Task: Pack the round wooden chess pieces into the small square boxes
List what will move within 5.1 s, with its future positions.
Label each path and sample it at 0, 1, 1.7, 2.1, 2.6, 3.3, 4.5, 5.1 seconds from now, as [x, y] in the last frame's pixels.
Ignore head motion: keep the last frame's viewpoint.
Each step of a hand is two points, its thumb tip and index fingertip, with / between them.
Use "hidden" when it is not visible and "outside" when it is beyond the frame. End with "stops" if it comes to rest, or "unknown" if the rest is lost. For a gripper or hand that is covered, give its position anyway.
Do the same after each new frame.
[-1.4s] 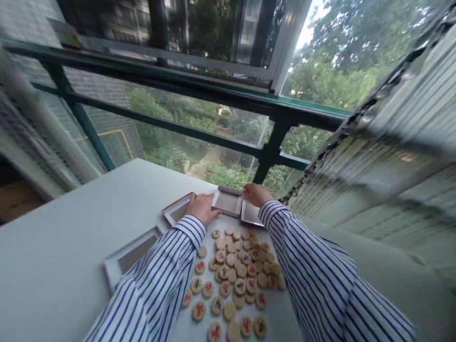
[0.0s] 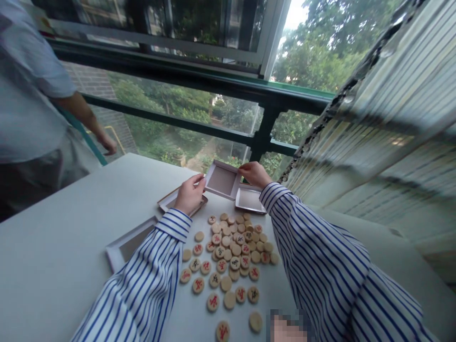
small square white cardboard box: [223, 180] [235, 186] [261, 205] [284, 218] [300, 227] [317, 242] [319, 255] [322, 253]
left hand: [206, 180]/[205, 175] [211, 190]/[213, 183] [237, 209]/[236, 198] [259, 222]/[257, 208] [274, 230]/[268, 211] [297, 225]/[283, 207] [301, 238]/[293, 218] [304, 249]/[291, 225]
right hand: [240, 171]/[238, 172] [265, 174]/[262, 171] [295, 216]/[288, 200] [316, 241]/[308, 218] [340, 259]/[326, 227] [360, 273]/[341, 241] [360, 286]/[345, 261] [363, 286]/[348, 261]

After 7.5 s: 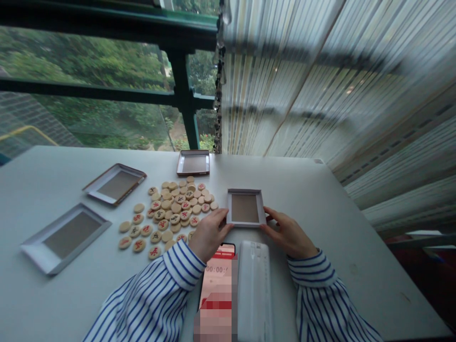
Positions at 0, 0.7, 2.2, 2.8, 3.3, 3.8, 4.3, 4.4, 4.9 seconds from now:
left hand: [232, 223]/[233, 212] [232, 223]/[233, 212] [230, 221]/[230, 210] [217, 214]/[219, 201] [186, 213]/[186, 203] [182, 223]/[184, 215] [184, 234]/[187, 225] [186, 235]/[190, 226] [191, 238]/[194, 229]
right hand: [264, 225]/[262, 207] [265, 224]/[261, 209] [264, 222]/[261, 207] [265, 219]/[264, 204] [269, 213]/[266, 204] [248, 213]/[244, 205] [216, 227]/[210, 219] stops

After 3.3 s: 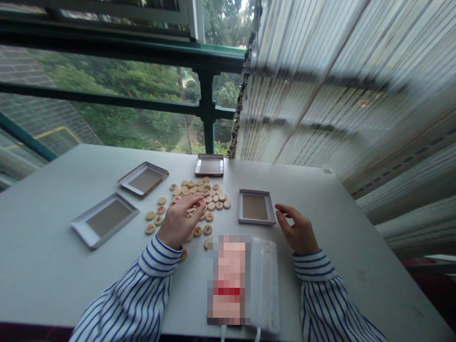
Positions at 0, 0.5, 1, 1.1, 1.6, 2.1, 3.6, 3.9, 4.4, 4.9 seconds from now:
round wooden chess piece with black character: [208, 230] [208, 230] [208, 230] [208, 230] [208, 230] [209, 229] [238, 202] [248, 197] [252, 193] [254, 198]
left hand: [206, 206]/[205, 198] [201, 215]/[203, 208] [202, 225]/[205, 217] [203, 226]/[207, 218] [206, 231]/[209, 223] [207, 232]/[208, 223] [240, 207]/[238, 199] [248, 203]/[248, 195] [253, 199]/[253, 192] [254, 202]/[254, 196]
right hand: [278, 213]/[276, 206] [260, 210]/[256, 203] [230, 222]/[225, 214] [231, 223]/[225, 215] [231, 223]/[224, 217] [231, 224]/[224, 217] [261, 202]/[255, 198] [263, 197]/[258, 195] [262, 191]/[259, 193] [258, 195]/[256, 197]

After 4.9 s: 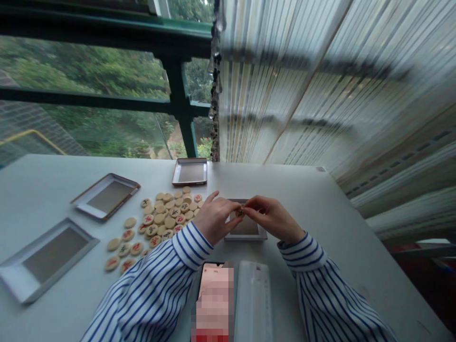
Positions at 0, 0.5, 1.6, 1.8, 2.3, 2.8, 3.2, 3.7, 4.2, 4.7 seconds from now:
right hand: [244, 210]/[242, 211] [245, 211]/[244, 211] [245, 212]/[242, 211] [245, 211]/[243, 210] [242, 214]/[241, 213] [242, 210]/[241, 209] [242, 212]/[240, 209] [242, 211]/[240, 210] [243, 213]/[239, 211] [245, 223]/[239, 216]

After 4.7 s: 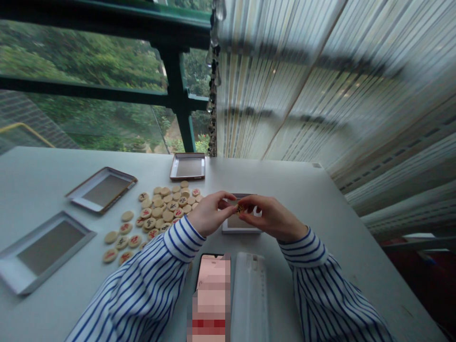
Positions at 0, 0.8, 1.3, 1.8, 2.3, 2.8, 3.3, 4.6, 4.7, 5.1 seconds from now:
round wooden chess piece with black character: [241, 208] [244, 210] [254, 215] [255, 221] stops
left hand: [239, 207]/[238, 201] [234, 211]/[235, 202] [231, 231]/[232, 202] [228, 231]/[229, 202] stops
right hand: [242, 216]/[237, 209] [248, 216]/[243, 210] [257, 217]/[255, 216] [255, 223]/[256, 223] [254, 224]/[255, 224] [255, 227]/[255, 224] [259, 223]/[254, 223] [261, 226]/[255, 226] [260, 225]/[255, 224] [254, 226]/[255, 224]

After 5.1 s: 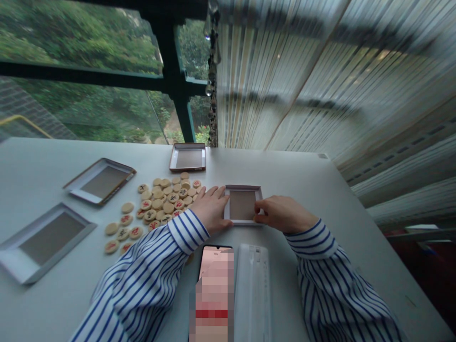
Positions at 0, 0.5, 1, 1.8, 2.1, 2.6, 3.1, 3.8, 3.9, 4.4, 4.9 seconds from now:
right hand: [257, 218]/[258, 216] [256, 219]/[256, 217] [258, 220]/[256, 219] [263, 213]/[260, 216] stops

